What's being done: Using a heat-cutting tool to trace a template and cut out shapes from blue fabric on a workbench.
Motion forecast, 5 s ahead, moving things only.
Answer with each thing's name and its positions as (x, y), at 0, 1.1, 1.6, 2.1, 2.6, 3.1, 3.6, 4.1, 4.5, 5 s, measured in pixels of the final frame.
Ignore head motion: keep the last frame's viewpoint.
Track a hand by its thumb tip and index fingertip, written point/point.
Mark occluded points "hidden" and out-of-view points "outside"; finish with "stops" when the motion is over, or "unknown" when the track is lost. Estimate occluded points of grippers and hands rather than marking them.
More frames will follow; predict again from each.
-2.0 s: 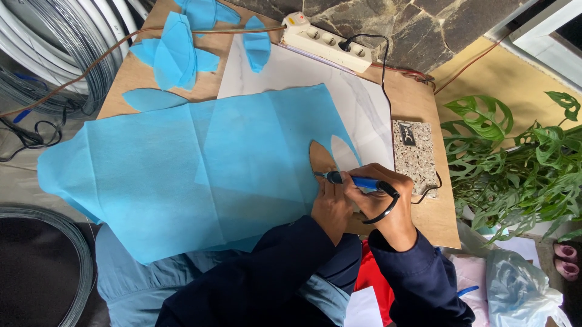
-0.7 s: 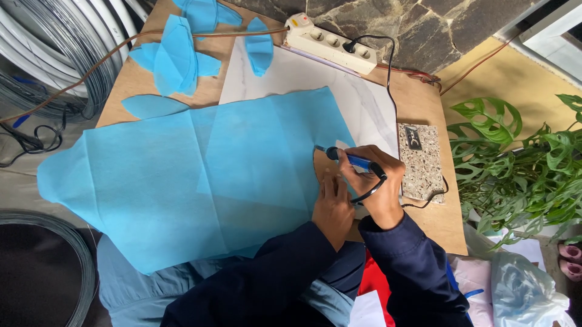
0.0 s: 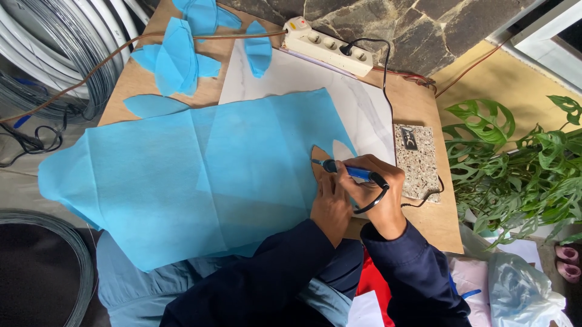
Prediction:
blue and black soldering iron: (355, 171) (374, 149) (374, 149) (380, 150) (380, 153) (378, 153) (383, 156) (390, 161) (463, 171) (421, 161)
left hand: (345, 196)/(341, 182) (332, 184)/(338, 177) (334, 186)/(338, 176) (337, 180)/(339, 173) (347, 207)/(338, 174) (347, 206)/(337, 175) (345, 207)/(337, 175) (346, 206)/(336, 178) (338, 204)/(330, 179) (351, 207)/(337, 181)
right hand: (339, 161)/(343, 168) (361, 140)/(366, 144) (362, 139)/(366, 144) (370, 142)/(376, 145) (371, 142)/(376, 144) (369, 140)/(374, 142) (377, 143)/(382, 147) (386, 148)/(390, 152) (460, 163)/(468, 158) (431, 169)/(425, 161)

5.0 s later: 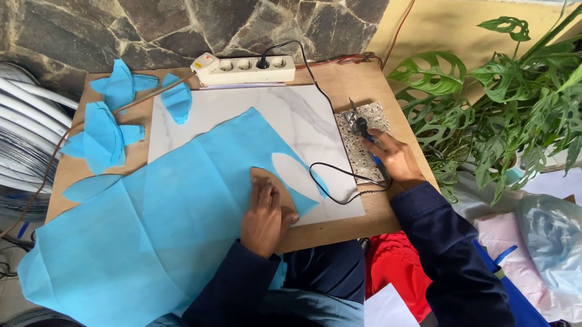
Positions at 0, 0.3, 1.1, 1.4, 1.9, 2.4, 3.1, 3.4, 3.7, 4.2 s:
brown petal-shaped cardboard template: (275, 191) (274, 192) (280, 199) (280, 199) (280, 199) (272, 197) (290, 192) (266, 220) (251, 238) (263, 248)
large blue fabric sheet: (156, 223) (156, 223) (146, 227) (138, 231) (129, 248) (74, 282) outside stops
blue fabric petal: hidden hidden hidden hidden hidden hidden (231, 195) (185, 250) outside outside
left hand: (299, 215)/(277, 195) (299, 213)/(277, 196) (285, 216)/(270, 195) (283, 216)/(272, 198) (253, 208)/(247, 187) (248, 205)/(236, 185) (255, 206)/(238, 186) (223, 210)/(226, 223) (125, 257)/(135, 267) (30, 195)/(8, 190)
right hand: (371, 147)/(363, 141) (380, 145)/(365, 133) (272, 174)/(259, 166) (269, 169)/(254, 159) (272, 167)/(263, 154) (252, 203)/(267, 178) (262, 191)/(270, 174) (238, 218)/(246, 211) (227, 229)/(238, 231) (240, 241)/(243, 242)

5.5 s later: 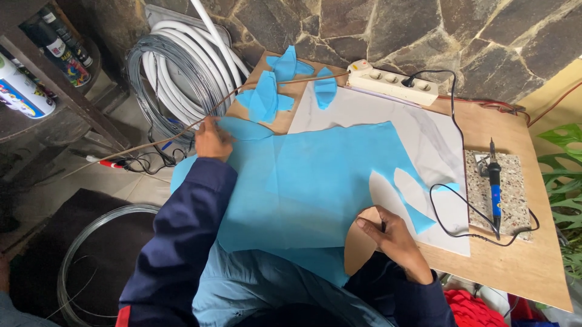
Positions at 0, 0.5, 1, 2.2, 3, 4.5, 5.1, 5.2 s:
brown petal-shaped cardboard template: (361, 241) (361, 241) (357, 233) (358, 231) (404, 232) (428, 198) (381, 199) (368, 202)
large blue fabric sheet: (286, 189) (280, 192) (278, 200) (281, 193) (302, 179) (293, 182) (284, 184) (297, 189)
left hand: (224, 135)/(218, 121) (240, 159)/(236, 153) (215, 120)/(207, 122) (262, 147)/(247, 127) (345, 220)/(349, 190) (360, 192)/(363, 169) (356, 182)/(361, 164) (338, 167)/(345, 148)
right hand: (357, 220)/(355, 223) (355, 222)/(365, 227) (353, 210)/(356, 212) (352, 208)/(359, 215) (406, 210)/(409, 209) (442, 194)/(441, 187) (392, 192)/(385, 195) (378, 194)/(373, 200)

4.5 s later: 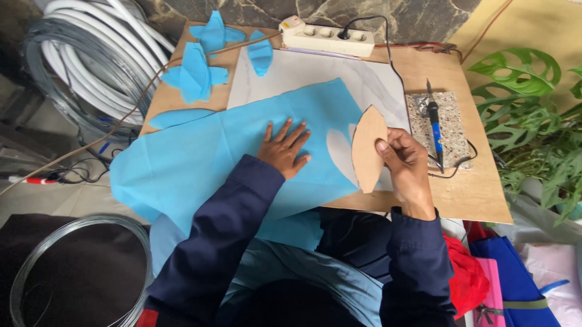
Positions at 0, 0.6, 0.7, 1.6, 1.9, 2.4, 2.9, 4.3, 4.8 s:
brown petal-shaped cardboard template: (368, 149) (327, 160) (317, 165) stops
large blue fabric sheet: (227, 159) (227, 163) (245, 166) stops
blue fabric petal: (182, 117) (182, 117) (182, 117) (188, 115) (183, 113) (204, 79) (225, 59) (241, 81) (239, 90)
left hand: (309, 157)/(309, 133) (305, 148)/(306, 128) (284, 136)/(287, 115) (183, 118)/(172, 107) (173, 109)/(169, 105) (198, 74)/(190, 61) (212, 72)/(211, 66) (237, 88)/(232, 88) (229, 98)/(221, 89)
right hand: (380, 142)/(379, 136) (336, 150)/(331, 154) (324, 155)/(322, 162) stops

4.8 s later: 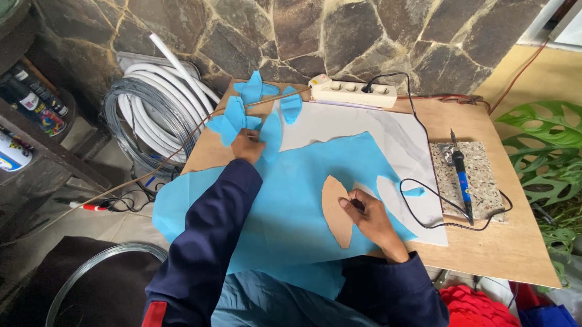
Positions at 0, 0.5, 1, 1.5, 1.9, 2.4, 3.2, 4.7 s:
brown petal-shaped cardboard template: (337, 212) (336, 213) (337, 214) (336, 214) (336, 213) (336, 213) (337, 212) (349, 191)
large blue fabric sheet: (275, 205) (275, 205) (275, 205) (275, 205) (275, 205) (275, 205) (275, 205) (257, 191)
blue fabric petal: (271, 136) (272, 139) (277, 141) (273, 135) (273, 133) (274, 119) (268, 135) (270, 121)
left hand: (262, 143)/(256, 135) (262, 141)/(262, 133) (271, 134)/(268, 144) (265, 132)/(262, 136) (264, 130)/(259, 129) (264, 120)/(266, 120) (265, 134)/(264, 126) (327, 199)/(325, 174)
right hand: (343, 201)/(345, 207) (343, 202)/(345, 207) (343, 202)/(346, 209) (342, 202)/(345, 208) (342, 202)/(344, 207) (342, 202)/(344, 208) (342, 202)/(346, 208) (356, 182)/(352, 179)

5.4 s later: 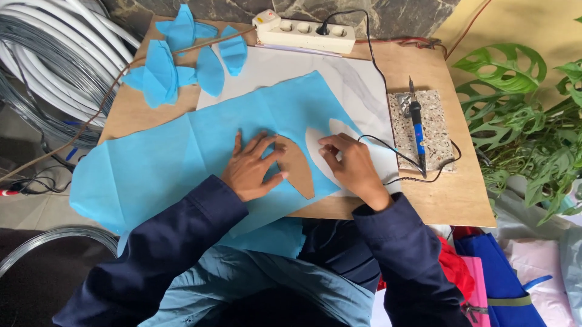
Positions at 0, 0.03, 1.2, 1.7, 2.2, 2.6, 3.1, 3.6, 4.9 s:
blue and black soldering iron: (417, 126) (417, 126) (417, 126) (417, 126) (417, 126) (417, 126) (417, 126) (417, 126) (392, 119)
brown petal-shaped cardboard template: (295, 166) (295, 167) (302, 156) stops
left hand: (283, 175)/(283, 156) (286, 176)/(284, 155) (294, 167)/(287, 138) (294, 167)/(287, 140) (296, 166)/(288, 139) (296, 166)/(288, 140) (297, 163)/(288, 141) (303, 169)/(288, 144) (305, 166)/(292, 150)
right hand: (327, 151)/(319, 144) (328, 154)/(322, 146) (328, 180)/(321, 174) (325, 183)/(320, 178) (325, 181)/(320, 178) (325, 182)/(321, 177) (326, 182)/(322, 178) (447, 135)/(440, 131) (381, 123)/(381, 111)

